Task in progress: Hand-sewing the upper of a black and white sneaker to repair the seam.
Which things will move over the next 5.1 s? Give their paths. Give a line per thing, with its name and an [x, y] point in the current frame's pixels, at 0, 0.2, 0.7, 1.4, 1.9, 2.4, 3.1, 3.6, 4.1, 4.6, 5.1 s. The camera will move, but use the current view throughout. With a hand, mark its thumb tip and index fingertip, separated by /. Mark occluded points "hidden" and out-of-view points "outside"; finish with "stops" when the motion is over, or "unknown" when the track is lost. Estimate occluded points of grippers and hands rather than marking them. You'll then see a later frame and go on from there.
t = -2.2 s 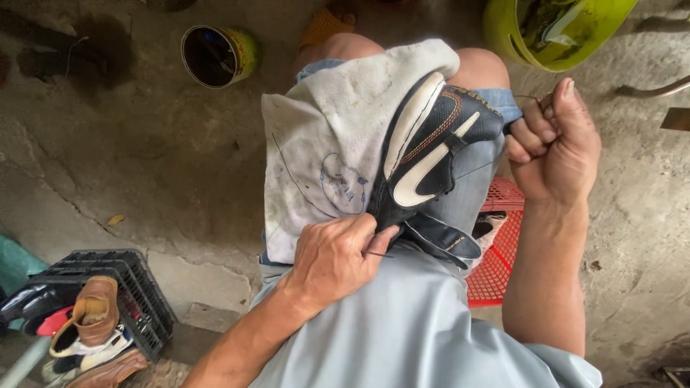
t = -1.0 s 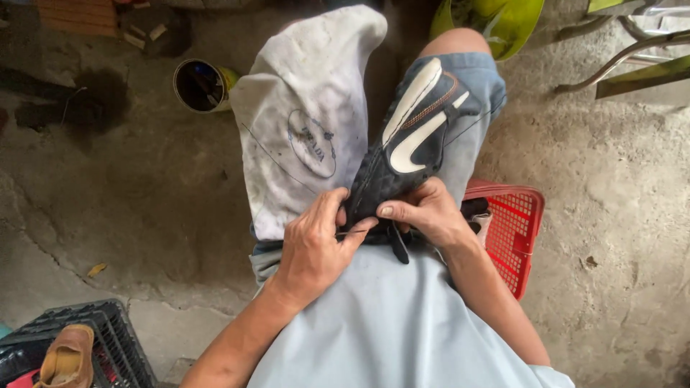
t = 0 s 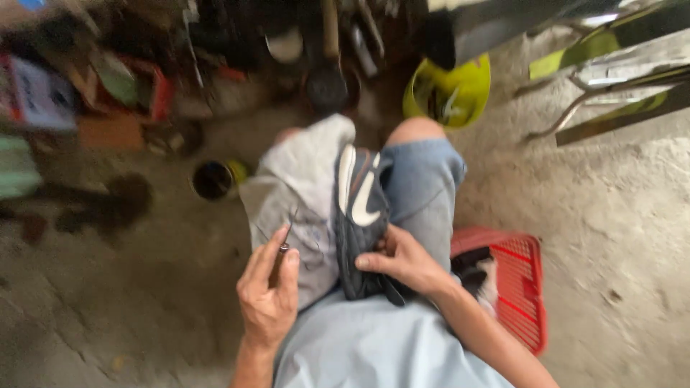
black and white sneaker: [362, 219] [360, 221] [361, 218] [360, 215] [359, 210] [366, 206] stops
stitching awl: [284, 248] [266, 209] outside outside [138, 91] [285, 279] [305, 271] [310, 260] [315, 259] [316, 261] [315, 254]
left hand: [290, 255]/[283, 230] [271, 225]/[264, 196] outside outside [143, 107]/[131, 72] [291, 293]/[294, 264] [298, 289]/[313, 261] [300, 284]/[320, 252] [303, 277]/[331, 246] [316, 276]/[334, 246] [315, 260]/[326, 239]
right hand: [359, 261]/[355, 232] [358, 259]/[353, 232] [359, 254]/[357, 239] [359, 255]/[356, 238] [360, 256]/[359, 234] [364, 263]/[363, 228] [360, 260]/[361, 228] [351, 260]/[349, 238] [356, 260]/[356, 251] stops

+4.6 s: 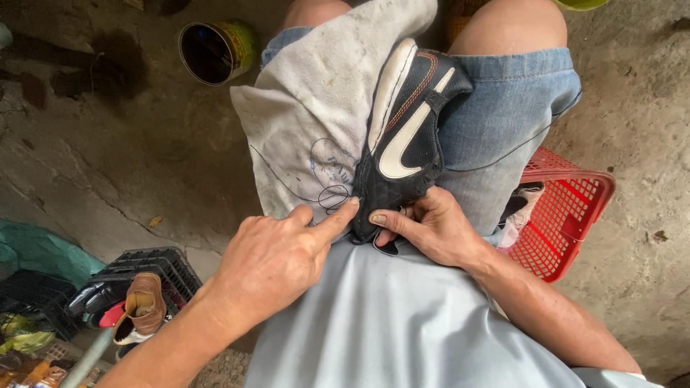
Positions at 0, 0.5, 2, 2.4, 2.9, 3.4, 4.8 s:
black and white sneaker: [403, 143] [401, 147] [399, 157] [403, 152] [402, 152] [405, 152] [399, 159]
stitching awl: [327, 219] [326, 217] [315, 218] [318, 216] [323, 211] [327, 215] [295, 212]
left hand: [325, 239]/[352, 200] [324, 224]/[342, 199] [314, 222]/[337, 207] [316, 214]/[350, 209] [324, 215]/[354, 210] [326, 219]/[357, 202] [363, 248]/[314, 176]
right hand: [378, 221]/[377, 210] [378, 225]/[382, 207] [398, 201]/[385, 203] [399, 196]/[390, 206] [392, 199]/[382, 210] [404, 199]/[393, 199] [420, 195]/[431, 201]

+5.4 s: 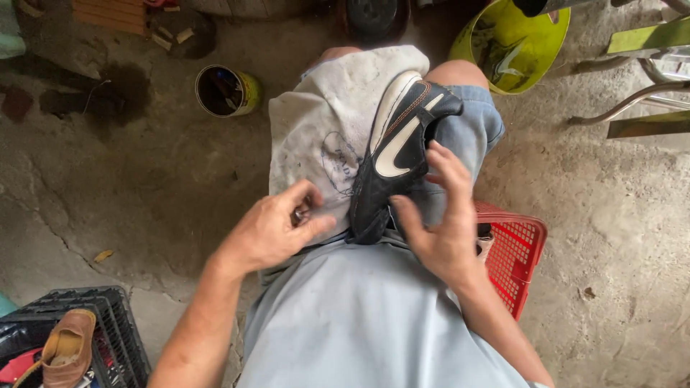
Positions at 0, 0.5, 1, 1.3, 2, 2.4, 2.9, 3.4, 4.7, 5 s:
black and white sneaker: [397, 156] [397, 152] [396, 150] [396, 151] [398, 149] [401, 151] [401, 151] [400, 158] [408, 141] [410, 139]
stitching awl: [299, 214] [317, 205] [320, 222] [319, 210] [291, 197] [324, 198] [294, 230] [260, 261] [304, 206] [342, 213]
black sewing thread: [336, 194] [339, 193] [333, 194] [345, 193] [334, 186] [353, 187] [331, 199] [325, 214] [341, 200] [445, 171]
left hand: [328, 224]/[316, 207] [329, 208]/[323, 211] [335, 214]/[336, 231] [344, 204]/[346, 194] [310, 185]/[314, 172] [353, 187]/[355, 186] [327, 224]/[316, 245] [296, 255]/[271, 282] [340, 208]/[325, 197] [385, 226]/[350, 189]
right hand: [398, 197]/[431, 155] [352, 194]/[357, 186] [361, 189]/[360, 186] [380, 182]/[369, 168] [380, 185]/[375, 161] [359, 201]/[367, 167] [349, 208]/[355, 179] [349, 213]/[355, 183] [493, 155]/[507, 173] [544, 142]/[514, 167]

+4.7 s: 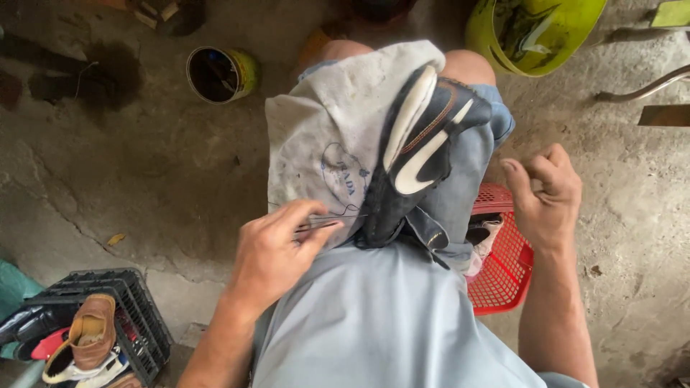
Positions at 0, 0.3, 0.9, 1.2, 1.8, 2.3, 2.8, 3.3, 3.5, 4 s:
black and white sneaker: [417, 156] [419, 153] [379, 204] [378, 202] [379, 184] [384, 181] [381, 190] [380, 200] [383, 204] [387, 202]
stitching awl: [305, 227] [346, 231] [314, 248] [320, 248] [290, 223] [310, 226] [303, 244] [306, 224] [310, 228] [304, 236]
black sewing thread: [345, 212] [457, 194] [424, 229] [432, 229] [476, 197] [463, 193] [463, 193] [336, 186] [345, 198] [338, 203]
left hand: [343, 229]/[327, 218] [391, 247]/[354, 204] [352, 257]/[320, 244] [358, 264]/[331, 238] [329, 220]/[331, 211] [338, 212]/[334, 205] [332, 228]/[317, 216] [341, 216]/[337, 194] [347, 215]/[345, 194] [340, 232]/[332, 186]
right hand: [511, 160]/[525, 182] [571, 170]/[535, 196] [479, 201]/[464, 219] [486, 194]/[473, 215] [576, 145]/[564, 174] [502, 160]/[542, 129] [349, 237]/[348, 192] [354, 241]/[352, 193] [358, 242]/[355, 195] [360, 241]/[356, 197]

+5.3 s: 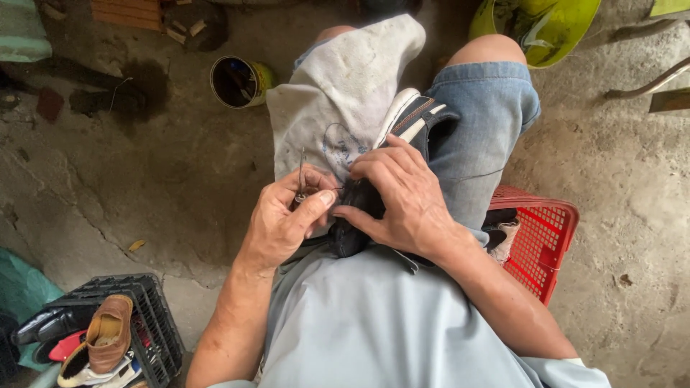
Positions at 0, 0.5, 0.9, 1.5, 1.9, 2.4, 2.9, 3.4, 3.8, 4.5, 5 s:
black and white sneaker: [390, 170] [388, 168] [385, 167] [386, 168] [387, 169] [387, 168] [389, 167] [387, 167] [385, 166] [385, 166] [392, 156]
stitching awl: [301, 195] [286, 181] [262, 169] [308, 189] [302, 204] [322, 209] [324, 198] [180, 237] [26, 220] [294, 210] [309, 227]
black sewing thread: [339, 189] [331, 169] [307, 147] [316, 156] [313, 151] [311, 151] [322, 153] [305, 190] [313, 174] [460, 182] [445, 167]
left hand: [330, 195]/[332, 200] [304, 161]/[308, 161] [280, 152]/[282, 133] [337, 184]/[336, 184] [316, 187]/[325, 186] [323, 199]/[332, 189] [341, 175]/[346, 174] [179, 233]/[192, 233] [37, 190]/[40, 218] [322, 196]/[334, 194] [336, 210]/[336, 199]
right hand: [337, 206]/[356, 175] [357, 196]/[358, 194] [363, 191]/[361, 186] [359, 184]/[354, 175] [359, 183]/[354, 173] [363, 180]/[356, 173] [364, 178]/[358, 172] [371, 179]/[363, 173] [399, 179]/[393, 175] [424, 202]/[444, 223] [529, 191]/[525, 189]

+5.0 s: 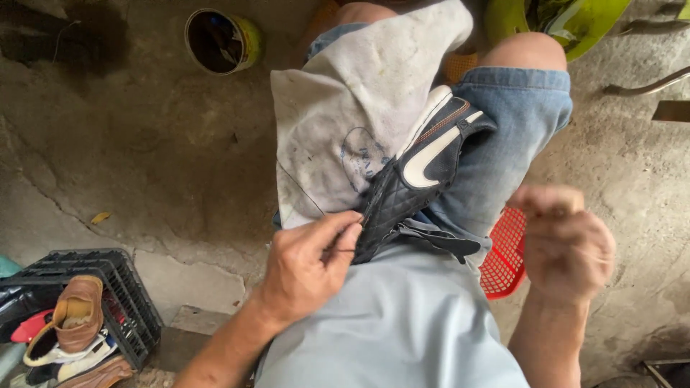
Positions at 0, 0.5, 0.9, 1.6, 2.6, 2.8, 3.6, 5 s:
black and white sneaker: [418, 172] [423, 163] [425, 169] [459, 149] [429, 137] [430, 137] [436, 137] [416, 155]
stitching awl: [327, 252] [350, 254] [351, 248] [378, 255] [352, 219] [352, 218] [348, 209] [334, 220]
black sewing thread: [496, 210] [504, 167] [517, 174] [344, 169] stops
left hand: [357, 233]/[357, 221] [380, 232]/[382, 224] [383, 231]/[380, 221] [405, 255]/[391, 203] [336, 235]/[363, 214] [334, 234]/[362, 214] [348, 230]/[375, 193] [337, 227]/[360, 212]
right hand: [561, 224]/[560, 224] [571, 156]/[550, 189] [563, 163]/[548, 192] [417, 223]/[423, 198] [398, 211]/[404, 175] [398, 210]/[404, 175] [397, 208]/[403, 197] [505, 203]/[496, 175]

